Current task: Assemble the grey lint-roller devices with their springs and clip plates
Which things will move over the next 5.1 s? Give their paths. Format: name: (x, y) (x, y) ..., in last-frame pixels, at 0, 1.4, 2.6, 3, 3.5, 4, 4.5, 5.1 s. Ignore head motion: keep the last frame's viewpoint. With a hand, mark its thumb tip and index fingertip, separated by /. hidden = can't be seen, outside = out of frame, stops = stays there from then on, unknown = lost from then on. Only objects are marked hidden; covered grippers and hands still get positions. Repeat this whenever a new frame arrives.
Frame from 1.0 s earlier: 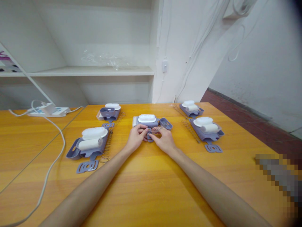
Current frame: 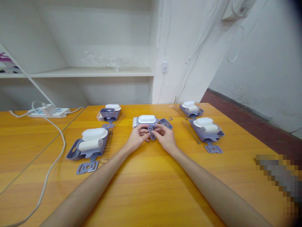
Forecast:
metal coil spring: (162, 124) (154, 119) (146, 121) (150, 121) (148, 120) (149, 120) (148, 118) (145, 119)
right hand: (153, 131)/(155, 126) (153, 132)/(152, 127) (153, 133)/(153, 134) (153, 133)/(153, 135) (153, 132)/(153, 134) (152, 132)/(154, 134) (152, 131)/(152, 133) (152, 135)/(154, 140)

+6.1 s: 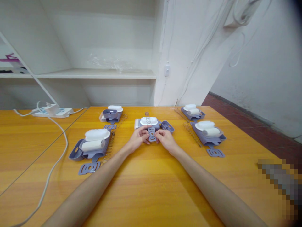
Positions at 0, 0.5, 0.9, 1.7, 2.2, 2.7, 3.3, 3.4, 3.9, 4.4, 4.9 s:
metal coil spring: (148, 120) (150, 123) (154, 126) (155, 121) (160, 128) (163, 125) (159, 124) (157, 134) (165, 133) stops
right hand: (154, 134)/(155, 138) (154, 135)/(157, 140) (155, 135)/(156, 140) (154, 134)/(155, 131) (152, 135)/(154, 132) (152, 136)/(153, 130) (152, 136)/(151, 132) (151, 138)/(150, 134) (153, 135)/(153, 132) stops

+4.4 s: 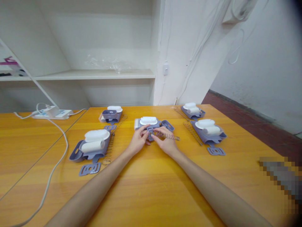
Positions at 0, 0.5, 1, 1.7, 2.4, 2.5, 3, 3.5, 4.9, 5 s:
metal coil spring: (166, 136) (166, 133) (166, 133) (164, 136) (157, 126) (150, 127) (144, 123) (140, 129) (158, 123) (159, 125)

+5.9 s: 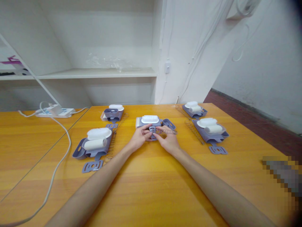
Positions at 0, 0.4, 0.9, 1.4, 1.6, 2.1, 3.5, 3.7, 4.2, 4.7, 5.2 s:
metal coil spring: (166, 132) (162, 130) (163, 130) (163, 129) (163, 129) (159, 134) (151, 123) (151, 127) (154, 130) (154, 129) (157, 126)
right hand: (155, 134)/(155, 128) (155, 134)/(155, 130) (154, 134)/(156, 126) (154, 135)/(155, 131) (154, 134)/(155, 130) (154, 135)/(152, 132) (155, 133)/(154, 134) (155, 133)/(155, 135) (155, 133)/(156, 135) (155, 133)/(156, 135) (155, 134)/(154, 136)

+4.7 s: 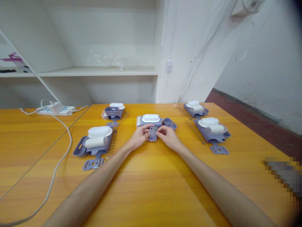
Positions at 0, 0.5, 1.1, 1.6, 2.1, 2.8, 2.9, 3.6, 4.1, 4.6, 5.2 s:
metal coil spring: (155, 128) (158, 125) (155, 129) (158, 123) (167, 116) (147, 131) (159, 116) (154, 121) (160, 112) (165, 122) (163, 125)
grey oval end cap: (170, 124) (170, 124) (170, 124) (170, 124) (170, 124) (170, 124) (170, 124) (168, 125) (162, 122) (156, 127) (151, 128)
left hand: (155, 133)/(155, 126) (155, 133)/(155, 127) (154, 133)/(155, 125) (154, 130)/(150, 124) (150, 123)/(148, 125) (152, 128)/(146, 124) (151, 128)/(146, 124) (149, 128)/(145, 126) (150, 129)/(147, 124) (150, 126)/(149, 123) (152, 125)/(151, 124)
right hand: (156, 133)/(157, 134) (156, 133)/(155, 135) (156, 133)/(155, 133) (156, 132)/(155, 126) (155, 132)/(159, 121) (154, 133)/(159, 120) (154, 132)/(159, 120) (169, 130)/(168, 129) (163, 128)/(164, 122) (157, 134)/(167, 118) (156, 134)/(166, 120)

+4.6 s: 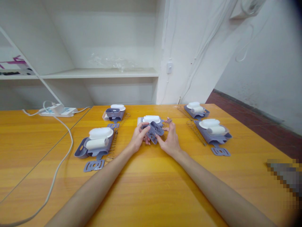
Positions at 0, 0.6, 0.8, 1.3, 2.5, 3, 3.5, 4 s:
grey slotted clip plate: (153, 139) (150, 139) (150, 139) (162, 127) (183, 127) (181, 130) stops
metal coil spring: (165, 123) (164, 126) (164, 125) (171, 127) (172, 129) (168, 131) stops
grey oval end cap: (157, 129) (151, 129) (151, 128) (151, 129) (148, 130) stops
right hand: (158, 135)/(167, 119) (156, 135)/(167, 121) (159, 134)/(157, 124) (167, 127)/(167, 123) (162, 128)/(165, 129) (160, 131)/(163, 130) stops

